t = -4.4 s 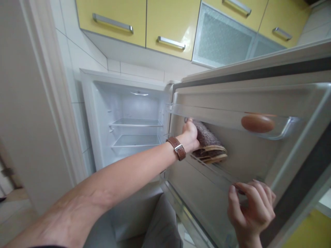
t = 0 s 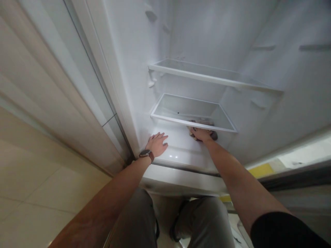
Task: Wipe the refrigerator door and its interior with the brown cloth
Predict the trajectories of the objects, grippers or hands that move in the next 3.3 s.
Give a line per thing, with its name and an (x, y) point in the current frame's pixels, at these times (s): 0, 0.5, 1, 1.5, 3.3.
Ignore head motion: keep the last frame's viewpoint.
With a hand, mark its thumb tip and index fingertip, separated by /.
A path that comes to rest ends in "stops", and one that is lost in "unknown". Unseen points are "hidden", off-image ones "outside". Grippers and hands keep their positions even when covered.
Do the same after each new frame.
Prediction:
brown patterned cloth: (203, 129) (205, 145) (208, 154) (205, 146) hidden
right hand: (191, 129)/(196, 126) (192, 146)/(196, 139) (193, 154)/(198, 147) (192, 147)/(197, 140) unknown

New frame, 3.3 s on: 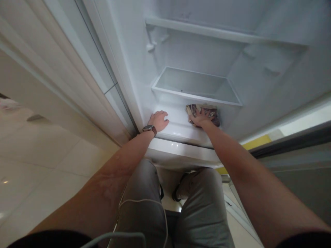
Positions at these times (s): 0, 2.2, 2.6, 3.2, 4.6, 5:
brown patterned cloth: hidden (196, 103) (192, 108) (190, 118) hidden (179, 103)

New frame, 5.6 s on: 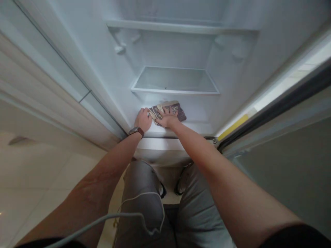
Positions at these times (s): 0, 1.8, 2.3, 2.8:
brown patterned cloth: (168, 112) hidden hidden (193, 107)

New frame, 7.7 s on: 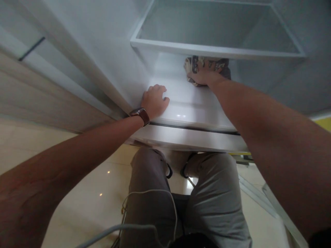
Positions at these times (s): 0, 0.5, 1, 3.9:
brown patterned cloth: hidden hidden (203, 83) (178, 79)
left hand: (165, 98)/(166, 92) (164, 99)/(167, 92) (167, 98)/(167, 92) (166, 93)/(163, 100)

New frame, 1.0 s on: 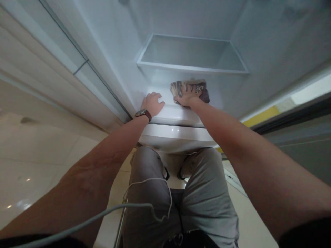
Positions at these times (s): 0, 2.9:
brown patterned cloth: (190, 91) (171, 88)
right hand: (174, 98)/(181, 87) (157, 94)/(161, 85)

